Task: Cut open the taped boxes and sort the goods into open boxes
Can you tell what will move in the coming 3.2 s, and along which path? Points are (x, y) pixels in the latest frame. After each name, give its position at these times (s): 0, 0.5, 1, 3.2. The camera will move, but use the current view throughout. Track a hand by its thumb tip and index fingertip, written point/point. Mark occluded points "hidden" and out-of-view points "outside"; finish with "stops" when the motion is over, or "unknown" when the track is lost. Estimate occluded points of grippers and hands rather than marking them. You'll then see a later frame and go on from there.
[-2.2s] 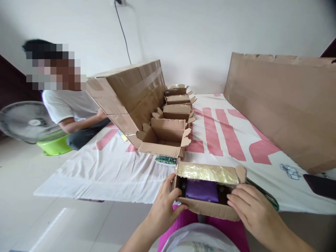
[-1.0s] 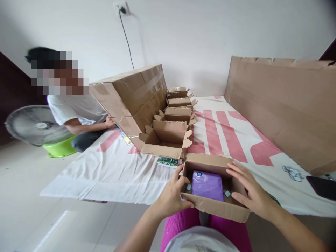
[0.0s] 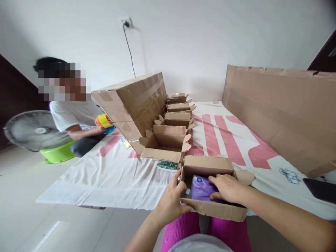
purple tissue pack: (205, 189) (207, 190) (211, 193) (184, 229)
left hand: (189, 209)/(186, 194) (189, 208)/(187, 194) (195, 217)/(189, 178) (175, 227)/(189, 198)
right hand: (211, 197)/(211, 187) (216, 182)/(212, 184) (220, 183)/(217, 186) (185, 181)/(186, 177)

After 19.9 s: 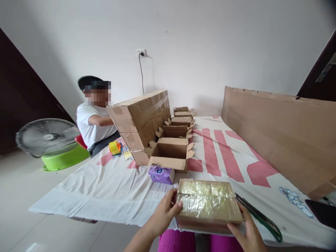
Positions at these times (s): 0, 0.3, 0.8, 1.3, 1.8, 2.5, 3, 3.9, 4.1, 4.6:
cardboard box with yellowish tape: (206, 204) (213, 203) (214, 202) (213, 202) (214, 203) (210, 204) (212, 202) (212, 201) (213, 200) (214, 212)
green and black utility knife: (259, 217) (253, 211) (252, 203) (245, 200) (236, 196) (207, 191) (224, 194) (261, 197) (270, 204) (257, 210)
left hand: (182, 200)/(182, 192) (187, 205)/(185, 186) (189, 204)/(183, 198) (191, 200)/(187, 184) (192, 200)/(188, 191) (190, 199)/(187, 191) (191, 199)/(188, 191) (190, 199)/(188, 192) (190, 207)/(189, 193) (198, 233)/(200, 235)
right hand: (230, 220)/(232, 202) (253, 215)/(247, 204) (255, 209)/(254, 203) (244, 207)/(248, 197) (244, 205)/(239, 190) (225, 195)/(209, 191) (248, 204)/(226, 196) (292, 208)/(263, 195) (282, 211)/(269, 197) (260, 213)/(255, 202)

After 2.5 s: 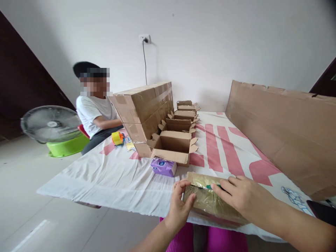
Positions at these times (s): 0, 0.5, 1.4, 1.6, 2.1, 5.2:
cardboard box with yellowish tape: (213, 199) (215, 198) (215, 196) (216, 195) (217, 208) (219, 205)
green and black utility knife: (215, 188) (233, 192) (269, 196) (276, 203) (260, 207) (265, 211)
left hand: (193, 193)/(189, 185) (193, 193)/(191, 185) (193, 193)/(190, 186) (192, 201)/(192, 187) (200, 226)/(203, 228) (189, 185)/(188, 182)
right hand: (230, 192)/(214, 186) (254, 203)/(230, 193) (299, 209)/(269, 194) (286, 211)/(273, 196) (262, 211)/(256, 199) (245, 243)/(247, 205)

